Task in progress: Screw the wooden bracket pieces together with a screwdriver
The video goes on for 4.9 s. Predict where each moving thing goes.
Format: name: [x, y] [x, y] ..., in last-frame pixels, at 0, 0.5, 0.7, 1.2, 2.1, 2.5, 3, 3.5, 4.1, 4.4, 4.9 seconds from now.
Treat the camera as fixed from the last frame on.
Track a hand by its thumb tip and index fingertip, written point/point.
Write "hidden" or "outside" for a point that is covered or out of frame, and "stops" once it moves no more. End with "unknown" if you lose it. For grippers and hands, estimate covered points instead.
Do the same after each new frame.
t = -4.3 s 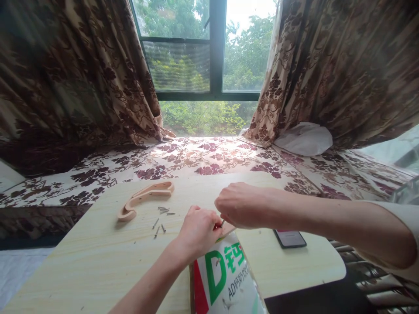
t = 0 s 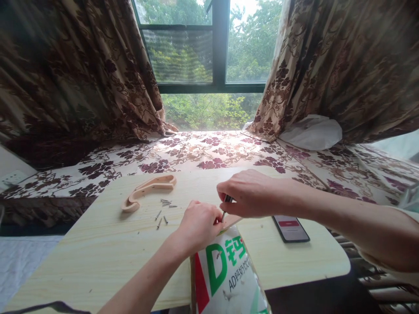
left hand: [225, 220]/[219, 232] [224, 220]/[219, 232] [226, 220]/[219, 231] [215, 226]/[214, 233] [221, 224]/[219, 227] [225, 221]/[218, 230] [227, 220]/[220, 230] [223, 222]/[220, 230] stops

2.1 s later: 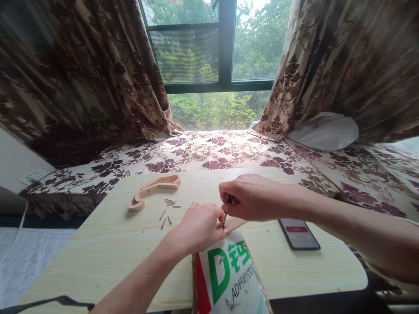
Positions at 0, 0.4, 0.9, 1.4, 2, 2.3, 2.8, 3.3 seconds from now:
left hand: [223, 228]/[221, 231] [228, 225]/[221, 234] [230, 224]/[222, 234] [226, 225]/[222, 235] [226, 223]/[222, 236] [225, 224]/[222, 235] [224, 225]/[222, 235] [222, 224]/[219, 211]

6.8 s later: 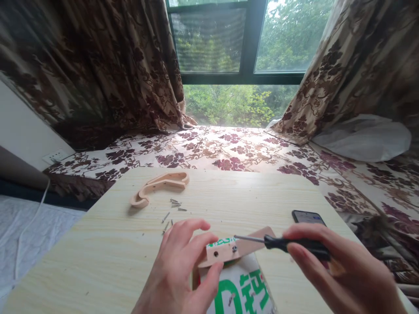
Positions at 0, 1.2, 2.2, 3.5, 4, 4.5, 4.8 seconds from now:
black-handled screwdriver: [283, 244] [259, 213] [248, 232] [244, 243] [245, 238] [244, 236] [244, 235]
wooden bracket piece with holes: [237, 249] [244, 253] [247, 255] [243, 253] [244, 250] stops
left hand: [211, 261]/[218, 246] [217, 255]/[224, 241] [236, 258]/[233, 264] [244, 247]/[230, 260] [244, 247]/[228, 261] [246, 245]/[231, 257] [246, 249]/[231, 260]
right hand: [293, 245]/[287, 240] [262, 209]/[259, 216] [254, 233]/[250, 239] [255, 247]/[244, 253] [254, 244]/[239, 236] [254, 240]/[243, 239] [252, 241]/[243, 234]

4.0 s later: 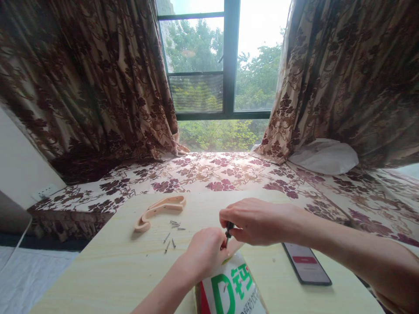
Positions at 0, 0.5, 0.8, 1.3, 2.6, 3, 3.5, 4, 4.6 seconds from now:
left hand: [233, 245]/[222, 258] [234, 243]/[224, 257] [234, 246]/[225, 259] [235, 244]/[225, 255] [227, 249]/[226, 257] [233, 251]/[224, 253] [233, 253]/[223, 253] [230, 252]/[224, 259] [234, 259]/[225, 254]
right hand: [234, 231]/[226, 230] [234, 229]/[229, 232] [233, 230]/[229, 229] [232, 230]/[224, 230] [233, 227]/[227, 227] [233, 228]/[226, 229] [232, 229]/[226, 227] [232, 230]/[228, 227] [231, 231]/[224, 222]

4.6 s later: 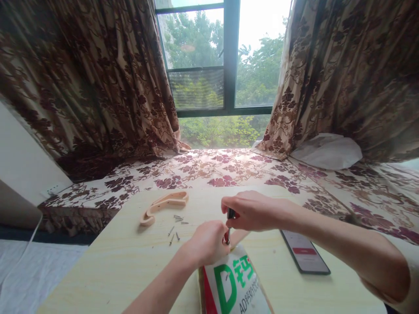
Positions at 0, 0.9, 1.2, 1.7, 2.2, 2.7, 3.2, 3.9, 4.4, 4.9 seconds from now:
black-handled screwdriver: [230, 217] [228, 216] [228, 216] [230, 219] [231, 222] [229, 221] [233, 222] [228, 224] [227, 227] [230, 223]
wooden bracket piece with holes: [236, 237] [236, 239] [236, 239] [238, 245] stops
left hand: [235, 250]/[227, 245] [226, 245]/[224, 249] [224, 246]/[225, 249] [224, 251]/[225, 255] [225, 249]/[226, 251] [226, 249]/[229, 254] stops
right hand: [232, 223]/[225, 215] [229, 221]/[228, 218] [229, 222]/[227, 218] [231, 225]/[233, 222] [235, 228]/[233, 228] [235, 228]/[230, 228] [239, 224]/[229, 226] [233, 225]/[230, 227] [230, 233]/[223, 232] [232, 228]/[226, 226]

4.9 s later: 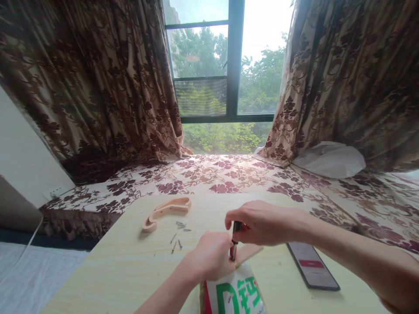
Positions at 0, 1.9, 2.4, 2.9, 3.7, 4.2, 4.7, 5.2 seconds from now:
wooden bracket piece with holes: [244, 255] hidden hidden [228, 254] [238, 257] stops
small metal screw: [233, 259] hidden hidden [230, 241] hidden hidden hidden hidden

